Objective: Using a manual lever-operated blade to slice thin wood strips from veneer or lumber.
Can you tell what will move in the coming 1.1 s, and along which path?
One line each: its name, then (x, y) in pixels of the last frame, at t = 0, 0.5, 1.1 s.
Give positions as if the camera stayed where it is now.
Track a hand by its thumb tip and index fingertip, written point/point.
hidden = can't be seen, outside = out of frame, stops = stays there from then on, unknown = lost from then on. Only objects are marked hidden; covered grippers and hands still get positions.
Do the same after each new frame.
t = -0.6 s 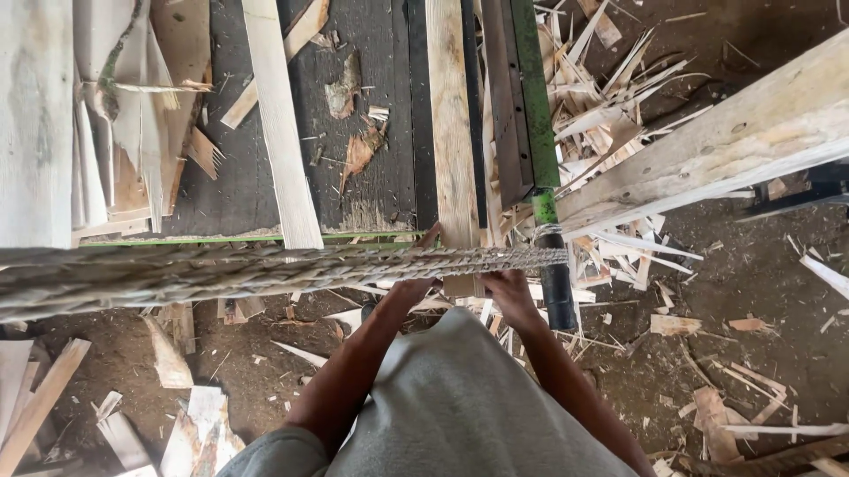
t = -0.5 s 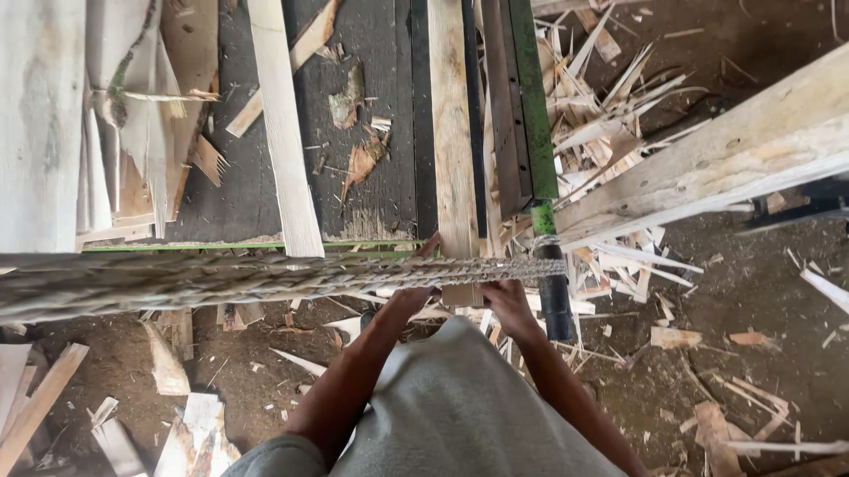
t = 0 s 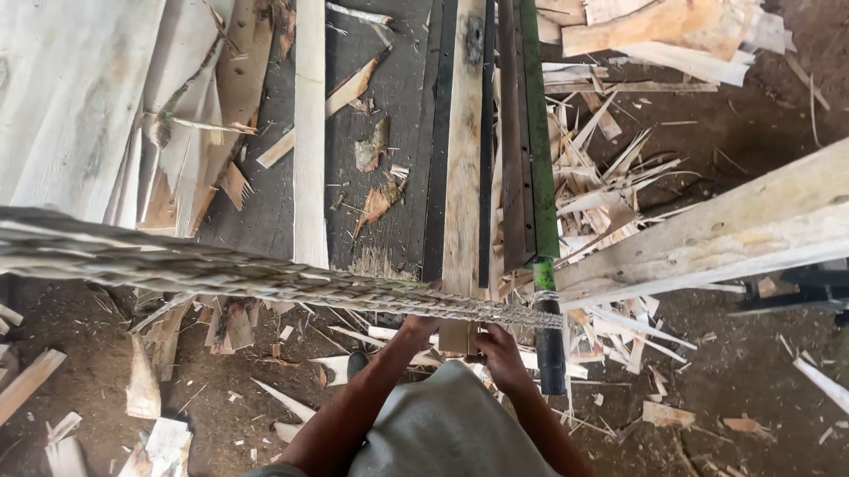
long tan wood strip with dark knots: (464, 166) (428, 136) (304, 112)
left hand: (450, 303)/(446, 284) (409, 287)/(410, 275) (302, 259)/(288, 242)
right hand: (475, 333)/(471, 330) (423, 319)/(421, 301) (323, 293)/(338, 276)

